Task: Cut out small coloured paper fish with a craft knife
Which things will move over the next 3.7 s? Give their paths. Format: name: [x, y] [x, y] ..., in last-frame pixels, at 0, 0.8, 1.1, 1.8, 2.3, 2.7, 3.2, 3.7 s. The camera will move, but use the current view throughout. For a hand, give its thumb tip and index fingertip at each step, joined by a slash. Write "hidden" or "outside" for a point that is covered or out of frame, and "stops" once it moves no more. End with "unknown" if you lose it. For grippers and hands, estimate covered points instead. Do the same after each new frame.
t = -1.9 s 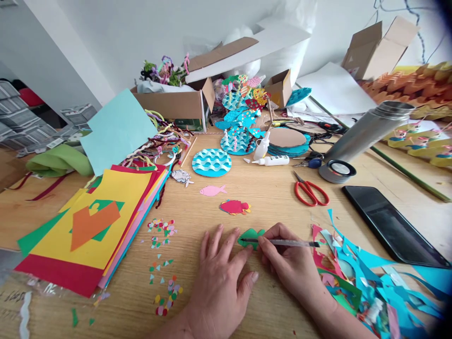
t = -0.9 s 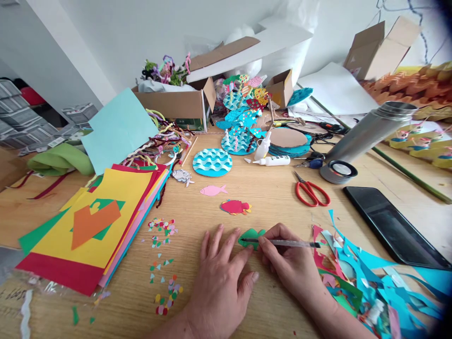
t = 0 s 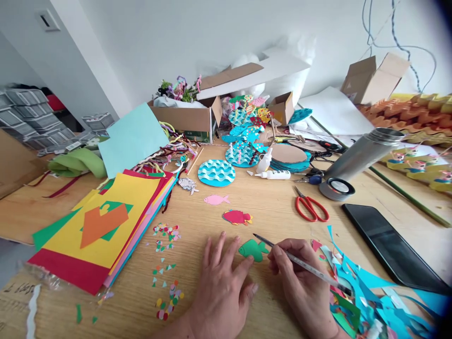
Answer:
slim grey pen-style craft knife: [293, 258] [266, 258] [264, 258] [275, 258] [286, 261] stops
green paper fish: [253, 250] [253, 250] [248, 252] [248, 266] [218, 217] [214, 200] [215, 207] [215, 207]
left hand: [256, 285]/[256, 260] [247, 276]/[251, 259] [244, 271]/[252, 257] [230, 261]/[240, 236] [218, 211]/[214, 205] [207, 187]/[203, 183] [201, 222]/[207, 214] [241, 213]/[238, 204]
right hand: [275, 247]/[278, 253] [257, 251]/[247, 240] [258, 252]/[246, 243] [256, 254]/[253, 239] [270, 252]/[266, 241] [271, 251]/[266, 241] [271, 247]/[265, 236] [270, 246]/[265, 239]

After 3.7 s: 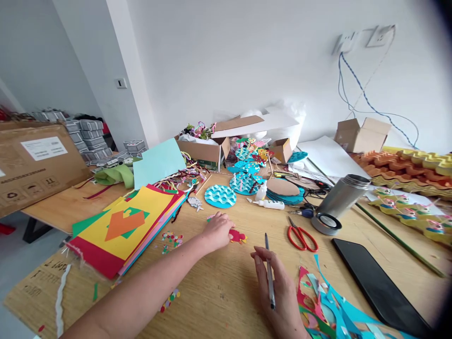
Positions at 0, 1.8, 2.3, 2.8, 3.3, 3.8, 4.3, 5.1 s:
slim grey pen-style craft knife: [269, 270] [275, 269] [269, 270] [270, 271] [269, 269] [268, 273] [254, 277] [264, 258]
red paper fish: [235, 235] [236, 282] [236, 282] [236, 282] [236, 282] [237, 279] [237, 266] [236, 261]
right hand: [257, 258]/[253, 252] [264, 256]/[261, 250] [259, 259]/[255, 253] [259, 258]/[256, 252] [258, 259]/[254, 251] [257, 261]/[254, 252] [250, 270]/[240, 262] [249, 255]/[243, 254]

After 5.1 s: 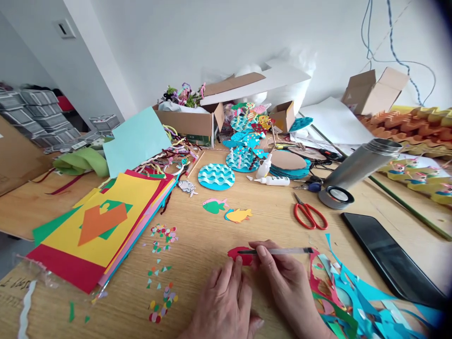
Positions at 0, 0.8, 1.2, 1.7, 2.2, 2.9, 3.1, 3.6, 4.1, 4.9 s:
slim grey pen-style craft knife: [275, 251] [268, 251] [267, 251] [267, 251] [266, 251] [267, 251] [268, 250] [275, 250] [268, 252] [268, 250]
left hand: [262, 321]/[246, 275] [262, 319]/[245, 276] [262, 322]/[245, 275] [262, 323]/[245, 275] [261, 324]/[245, 276] [251, 295]/[237, 264] [251, 295]/[238, 264] [250, 293]/[239, 263] [249, 294]/[238, 265] [245, 290]/[238, 267]
right hand: [258, 249]/[249, 247] [246, 243]/[252, 255] [247, 243]/[252, 255] [246, 243]/[252, 255] [246, 242]/[252, 255] [247, 242]/[253, 255] [248, 241]/[254, 254] [253, 239]/[259, 254] [246, 243]/[253, 255] [246, 242]/[253, 255]

